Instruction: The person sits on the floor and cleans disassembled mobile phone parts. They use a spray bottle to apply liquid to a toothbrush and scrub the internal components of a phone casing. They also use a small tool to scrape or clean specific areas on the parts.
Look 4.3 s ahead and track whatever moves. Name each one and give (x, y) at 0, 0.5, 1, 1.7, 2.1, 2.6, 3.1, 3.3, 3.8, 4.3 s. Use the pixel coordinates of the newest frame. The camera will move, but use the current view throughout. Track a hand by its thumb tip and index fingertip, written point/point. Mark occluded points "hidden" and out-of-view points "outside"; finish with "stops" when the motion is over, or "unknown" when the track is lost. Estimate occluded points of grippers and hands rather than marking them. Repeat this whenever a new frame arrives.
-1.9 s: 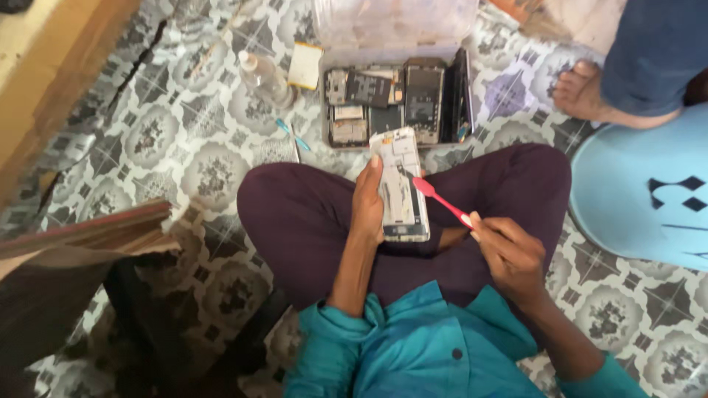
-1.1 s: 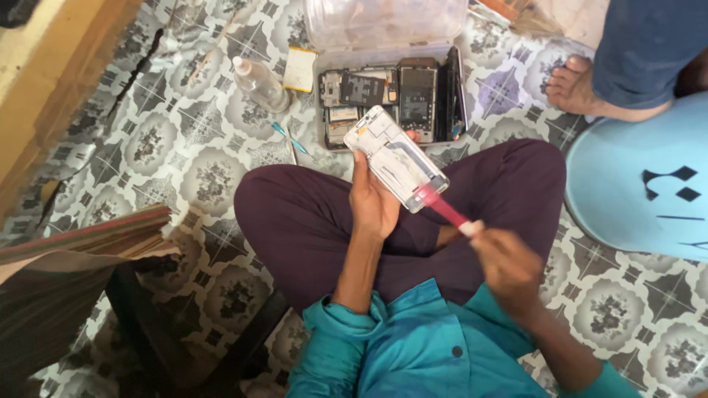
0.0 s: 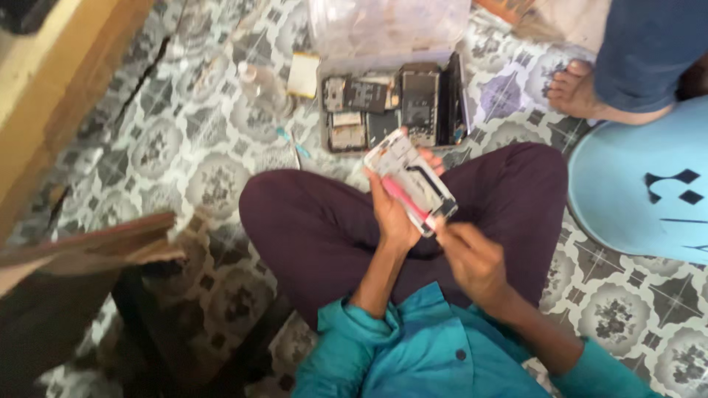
white phone frame: (410, 181) (416, 186) (419, 192) (419, 190) (396, 173) (382, 173) (370, 169) (372, 171) (377, 180) (388, 183)
pink toothbrush: (416, 208) (410, 196) (413, 193) (414, 199) (424, 228) (430, 247) (429, 234) (427, 235) (435, 212) (440, 213)
left hand: (363, 168)/(403, 133) (372, 172)/(421, 146) (382, 172)/(423, 151) (379, 168)/(426, 145) (352, 158)/(391, 126) (340, 158)/(371, 125) (322, 167)/(352, 132) (319, 172)/(351, 131) (335, 171)/(379, 138) (341, 169)/(395, 142)
right hand: (448, 228)/(442, 220) (446, 217)/(438, 206) (451, 215)/(445, 205) (451, 222)/(444, 213) (446, 253)/(444, 239) (451, 268)/(448, 253) (455, 257)/(454, 250) (457, 255)/(456, 252) (461, 237)/(457, 222) (464, 243)/(459, 222)

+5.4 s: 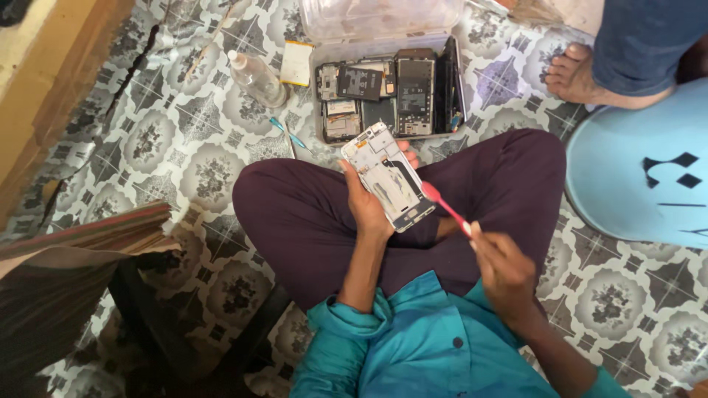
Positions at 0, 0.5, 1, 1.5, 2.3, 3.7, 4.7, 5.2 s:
white phone frame: (388, 177) (393, 178) (398, 178) (402, 179) (409, 186) (409, 187) (366, 171) (370, 171)
pink toothbrush: (452, 212) (436, 191) (427, 179) (419, 181) (393, 200) (425, 184) (421, 244) (424, 231)
left hand: (339, 163)/(389, 140) (345, 173)/(392, 146) (351, 175)/(400, 147) (354, 176)/(401, 148) (366, 179)/(410, 154) (364, 170)/(418, 153) (313, 170)/(352, 133) (318, 169)/(356, 132)
right hand: (473, 248)/(470, 231) (450, 229)/(447, 223) (438, 225)/(435, 217) (434, 225)/(430, 211) (434, 222)/(425, 206) (450, 222)/(444, 208) (453, 256)/(451, 249) (449, 252)/(446, 243)

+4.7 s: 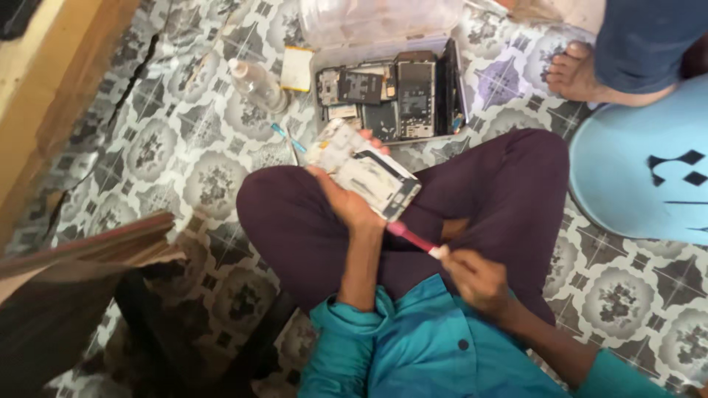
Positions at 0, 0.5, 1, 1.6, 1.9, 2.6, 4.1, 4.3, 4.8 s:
white phone frame: (364, 169) (368, 169) (366, 172) (389, 183) (378, 181) (374, 182) (229, 167) (229, 164) (237, 166)
pink toothbrush: (420, 242) (423, 229) (418, 229) (393, 181) (404, 181) (402, 179) (337, 156) (335, 148) (354, 157)
thin metal scraping tool: (293, 147) (293, 147) (293, 147) (293, 147) (293, 147) (293, 147) (293, 147) (293, 147) (315, 130)
blue plastic pry tool: (289, 137) (289, 137) (289, 137) (289, 137) (289, 137) (289, 137) (289, 137) (289, 137) (281, 121)
left hand: (311, 169)/(349, 131) (316, 168)/(353, 130) (313, 171)/(352, 133) (343, 175)/(388, 144) (329, 177)/(375, 145) (323, 178)/(370, 144) (194, 163)/(201, 132) (193, 161)/(201, 131) (197, 167)/(212, 135)
right hand: (452, 254)/(451, 247) (449, 250)/(445, 241) (450, 245)/(448, 238) (430, 208)/(420, 190) (432, 204)/(426, 184) (433, 210)/(427, 192) (368, 164)/(362, 157) (361, 163)/(356, 154) (295, 150)/(293, 148)

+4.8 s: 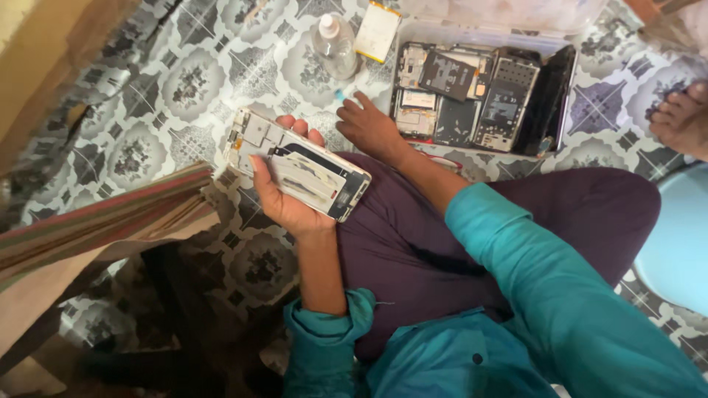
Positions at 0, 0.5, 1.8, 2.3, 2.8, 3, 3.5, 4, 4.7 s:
white phone frame: (297, 165) (312, 162) (482, 233) (485, 236) (486, 239) (481, 238) (483, 242) (479, 241) (477, 234)
thin metal scraping tool: (386, 125) (434, 119) (538, 249) (547, 231) (541, 232) (542, 249) (522, 265) (524, 271) (523, 285)
blue plastic pry tool: (342, 97) (405, 85) hidden hidden hidden hidden hidden hidden hidden
left hand: (249, 160)/(272, 119) (248, 170)/(290, 113) (448, 201)/(505, 202) (453, 206)/(504, 196) (460, 204)/(502, 188) (455, 202)/(495, 183) (457, 205)/(506, 181) (452, 204)/(500, 179) (452, 197)/(500, 176)
right hand: (347, 132)/(344, 128) (444, 141)/(434, 142) (533, 250)/(537, 242) (542, 227)/(544, 221) (531, 229)/(535, 221) (518, 244)/(518, 232) (493, 262)/(489, 244) (492, 272)/(483, 248) (489, 293)/(478, 274)

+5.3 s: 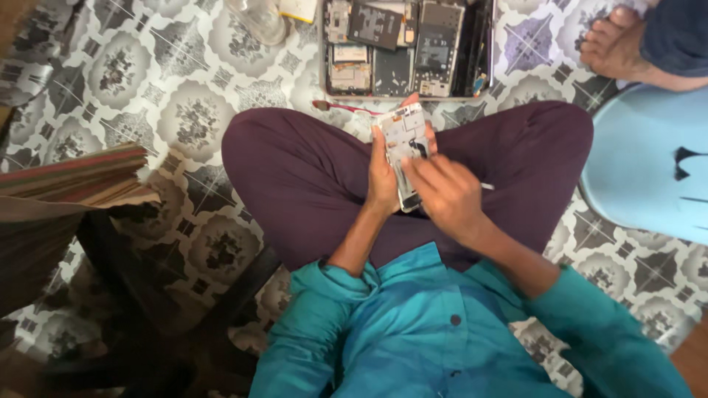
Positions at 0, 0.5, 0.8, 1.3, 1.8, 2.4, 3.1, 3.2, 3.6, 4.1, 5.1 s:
thin metal scraping tool: (445, 174) (454, 160) (453, 163) (462, 150) (465, 148) (468, 155) (468, 182) (468, 186) (465, 192) (452, 200) (434, 164)
left hand: (372, 127)/(411, 97) (372, 128)/(401, 100) (363, 131)/(400, 97) (369, 127)/(403, 94) (370, 128)/(401, 96) (372, 129)/(402, 101) (358, 129)/(391, 93) stops
right hand: (418, 185)/(405, 161) (428, 152)/(420, 133) (421, 158)/(413, 143) (437, 150)/(428, 134) (439, 146)/(429, 127) (439, 163)/(432, 138) (442, 192)/(434, 163) (441, 191)/(433, 167) (439, 203)/(426, 180) (426, 213)/(412, 189) (407, 175)/(396, 153)

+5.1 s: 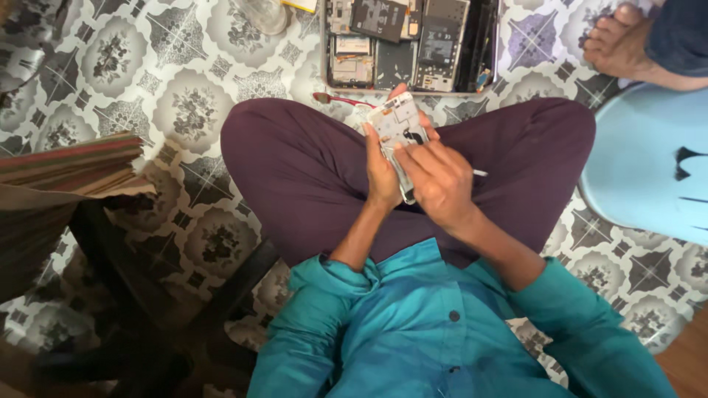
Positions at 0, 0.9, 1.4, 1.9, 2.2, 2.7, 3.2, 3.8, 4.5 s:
thin metal scraping tool: (438, 160) (443, 161) (449, 180) (459, 195) (479, 188) (471, 193) (474, 171) (470, 157) (468, 147)
right hand: (411, 171)/(401, 148) (418, 169)/(407, 148) (422, 189)/(409, 163) (434, 216)/(419, 192) (447, 202)/(435, 179) (443, 206)/(432, 185) (445, 177)/(437, 147) (439, 155)/(432, 129) (434, 135)/(431, 123)

